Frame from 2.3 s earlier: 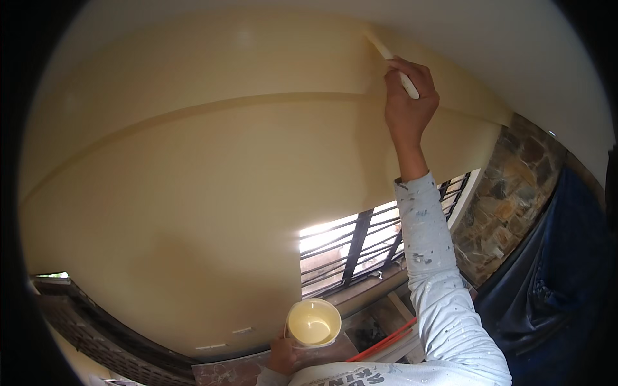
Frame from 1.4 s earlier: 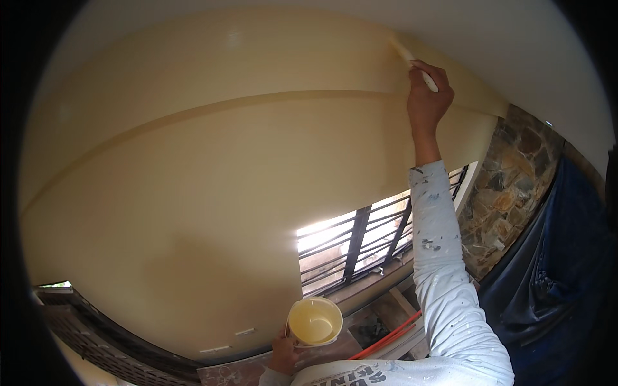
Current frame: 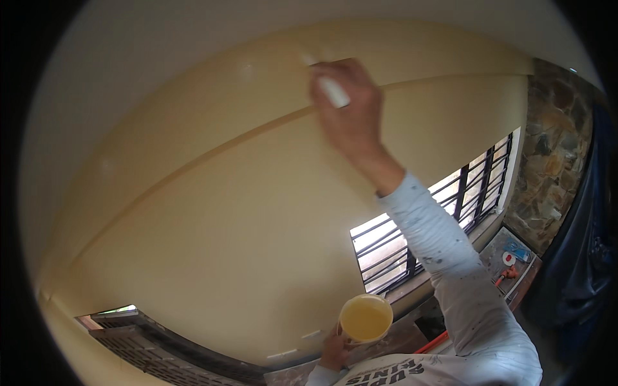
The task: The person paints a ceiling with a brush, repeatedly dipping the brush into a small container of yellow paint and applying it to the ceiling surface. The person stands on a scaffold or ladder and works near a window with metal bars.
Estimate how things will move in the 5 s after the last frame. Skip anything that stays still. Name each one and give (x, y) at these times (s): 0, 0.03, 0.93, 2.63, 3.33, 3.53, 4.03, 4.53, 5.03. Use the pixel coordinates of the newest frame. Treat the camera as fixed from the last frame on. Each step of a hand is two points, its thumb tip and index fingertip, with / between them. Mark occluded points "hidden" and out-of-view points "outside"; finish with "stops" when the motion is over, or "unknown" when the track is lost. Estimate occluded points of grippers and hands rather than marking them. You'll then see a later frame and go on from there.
white-handled paintbrush: (317, 69) (294, 73) (488, 147) (505, 348) (520, 303) (535, 287) (525, 275) (525, 265) (540, 256)
small bucket of yellow paint: (366, 319) (367, 318) (365, 323) (322, 345) (327, 344) (338, 342) (351, 344) (355, 344) (357, 344)
left hand: (350, 339)/(346, 318) (350, 338)/(345, 317) (343, 333)/(345, 321) (302, 354)/(306, 348) (308, 355)/(310, 348) (319, 358)/(322, 350) (337, 357)/(334, 348) (342, 358)/(338, 349) (343, 357)/(339, 347)
right hand: (324, 80)/(323, 68) (293, 91)/(290, 80) (508, 171)/(503, 164) (514, 358)/(512, 355) (532, 310)/(530, 307) (548, 293)/(545, 290) (538, 279)/(536, 277) (538, 267)/(536, 266) (553, 257)/(551, 256)

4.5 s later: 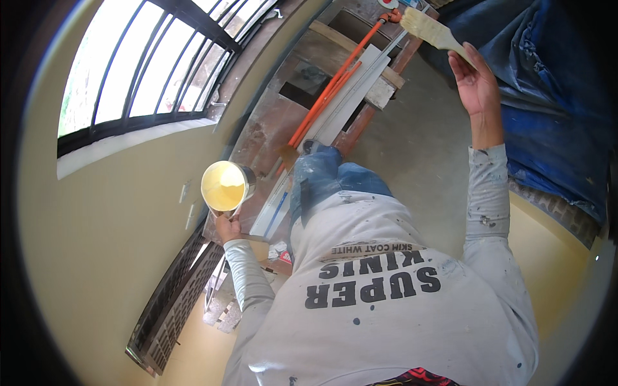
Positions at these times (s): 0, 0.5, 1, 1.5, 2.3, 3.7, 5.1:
white-handled paintbrush: (439, 37) (470, 32) (467, 22) (449, 17) outside (306, 41) hidden
small bucket of yellow paint: (227, 185) (228, 185) (218, 176) (242, 171) (267, 133) (311, 46) (251, 79)
left hand: (227, 212)/(218, 203) (226, 214)/(216, 203) (221, 209)/(207, 200) (248, 205)/(240, 194) (275, 174)/(249, 159) (308, 75)/(277, 68) (269, 119)/(231, 108)
right hand: (471, 52)/(464, 46) (500, 50)/(493, 44) (494, 37)/(487, 31) (473, 27)/(467, 24) outside (307, 32)/(303, 33) unknown

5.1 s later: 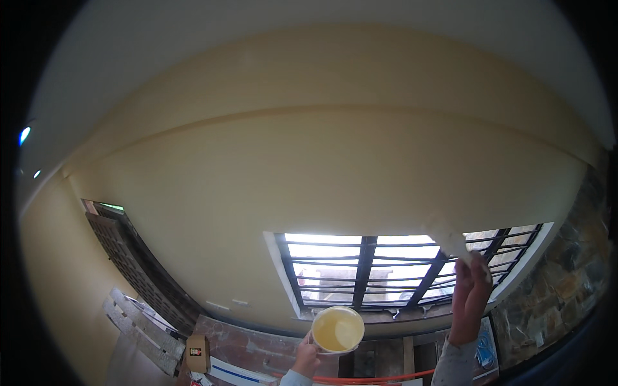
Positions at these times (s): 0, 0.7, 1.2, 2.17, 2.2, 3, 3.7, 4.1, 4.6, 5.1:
white-handled paintbrush: (454, 244) (414, 66) (323, 75) (293, 80) (311, 77) (295, 74) (313, 62) (296, 64) (261, 71) (297, 58)
small bucket of yellow paint: (338, 330) (317, 336) (307, 340) (304, 338) (303, 339) (297, 345) (297, 343) (299, 344) stops
left hand: (320, 349)/(317, 327) (302, 359)/(297, 336) (293, 362)/(287, 339) (292, 362)/(283, 342) (292, 363)/(282, 343) (287, 366)/(275, 346) (288, 364)/(278, 345) stops
right hand: (478, 261)/(475, 253) (437, 73)/(432, 71) (317, 88)/(323, 80) (299, 91)/(301, 81) (312, 88)/(315, 77) (301, 87)/(294, 78) (309, 79)/(307, 70) (293, 76)/(287, 67) (265, 85)/(262, 77) (299, 71)/(298, 65)

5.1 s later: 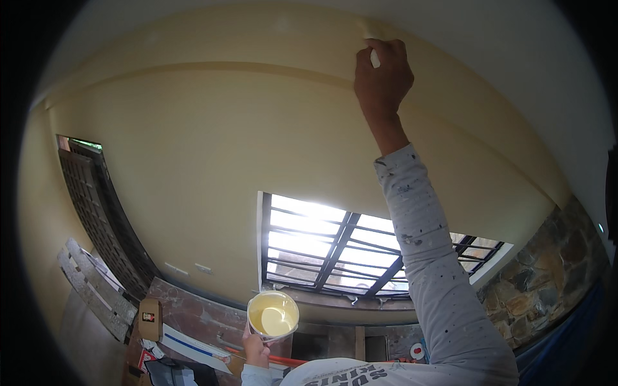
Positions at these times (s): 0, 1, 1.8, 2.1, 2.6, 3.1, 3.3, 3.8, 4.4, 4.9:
white-handled paintbrush: (370, 40) (413, 54) (410, 58) (348, 41) (371, 41) (361, 46) (331, 37) (360, 36) (389, 48) (413, 58)
small bucket of yellow paint: (273, 316) (276, 312) (277, 314) (278, 312) (279, 314) (283, 313) (284, 312) (281, 314) (285, 312) (287, 313)
left hand: (261, 337)/(252, 316) (266, 334)/(256, 312) (266, 334)/(255, 312) (266, 332)/(258, 312) (267, 334)/(259, 315) (269, 334)/(260, 314) (270, 332)/(263, 312) (269, 334)/(261, 313) (271, 333)/(263, 312) (273, 333)/(267, 312)
right hand: (367, 50)/(368, 45) (410, 62)/(412, 57) (406, 69)/(407, 60) (345, 57)/(346, 50) (365, 52)/(367, 47) (357, 57)/(357, 49) (328, 53)/(326, 45) (351, 51)/(353, 45) (382, 59)/(384, 54) (410, 68)/(412, 64)

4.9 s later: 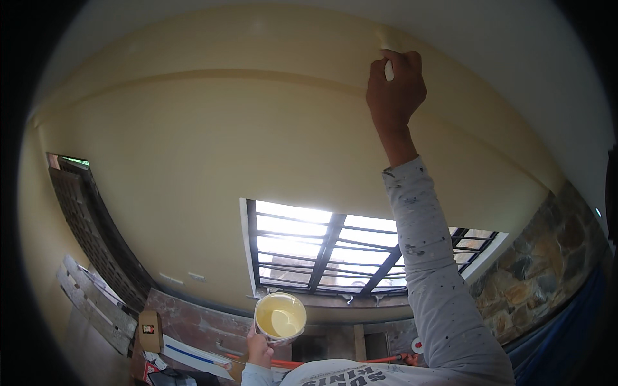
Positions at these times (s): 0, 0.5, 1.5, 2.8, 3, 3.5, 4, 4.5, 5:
white-handled paintbrush: (384, 49) (433, 69) (369, 49) (433, 75) (450, 79) (449, 88) (455, 88) (419, 68) (438, 73)
right hand: (381, 61)/(383, 56) (429, 80)/(432, 74) (365, 62)/(365, 56) (429, 85)/(431, 79) (449, 90)/(450, 84) (451, 102)/(452, 94) (445, 98)/(447, 90) (414, 79)/(415, 73) (435, 84)/(437, 79)

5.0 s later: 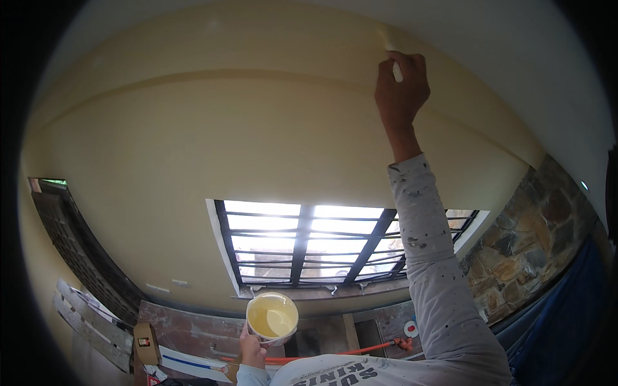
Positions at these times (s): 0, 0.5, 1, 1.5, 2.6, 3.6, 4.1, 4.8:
white-handled paintbrush: (390, 50) (424, 64) (440, 76) (457, 91) (457, 94) (267, 143) (387, 301) (434, 340)
small bucket of yellow paint: (271, 317) (273, 317) (275, 315) (268, 314) (255, 322) (259, 317) (276, 326) (278, 325)
left hand: (260, 339)/(252, 317) (260, 337)/(253, 316) (263, 335)/(257, 313) (256, 334)/(251, 312) (243, 342)/(238, 321) (251, 338)/(239, 320) (263, 345)/(255, 325) (259, 337)/(256, 320)
right hand: (387, 62)/(389, 56) (422, 74)/(422, 68) (430, 79)/(435, 75) (459, 97)/(461, 95) (457, 100)/(459, 97) (285, 158)/(284, 148) (404, 306)/(401, 303) (446, 347)/(444, 345)

